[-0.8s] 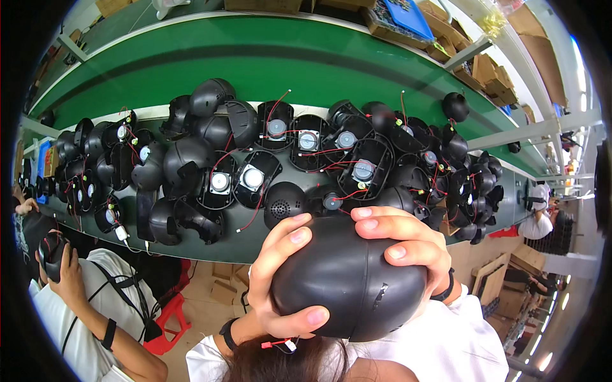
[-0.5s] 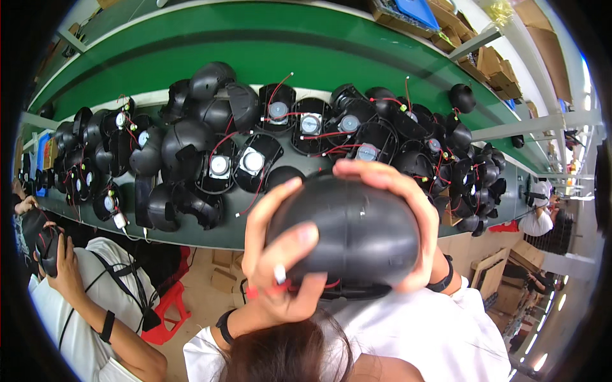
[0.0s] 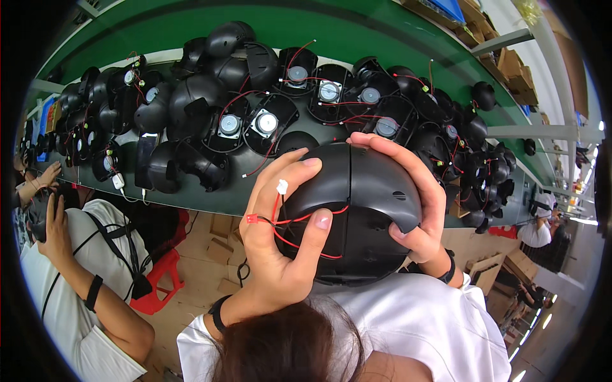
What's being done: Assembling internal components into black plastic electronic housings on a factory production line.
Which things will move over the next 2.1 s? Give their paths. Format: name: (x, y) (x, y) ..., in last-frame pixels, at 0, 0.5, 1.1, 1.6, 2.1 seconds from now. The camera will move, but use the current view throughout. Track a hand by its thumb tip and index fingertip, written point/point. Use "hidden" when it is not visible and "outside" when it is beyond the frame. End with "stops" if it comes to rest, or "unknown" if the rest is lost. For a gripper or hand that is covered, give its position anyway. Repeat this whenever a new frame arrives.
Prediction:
round black plastic housing with red wires: (346, 212) (353, 209) (267, 228) (265, 210) (269, 206)
left hand: (322, 213)/(309, 166) (333, 220)/(332, 173) (251, 227)/(240, 211) (256, 207)/(248, 188) (257, 204)/(254, 188)
right hand: (393, 232)/(372, 139) (387, 230)/(379, 144) (284, 223)/(270, 191) (275, 207)/(272, 178) (277, 206)/(278, 179)

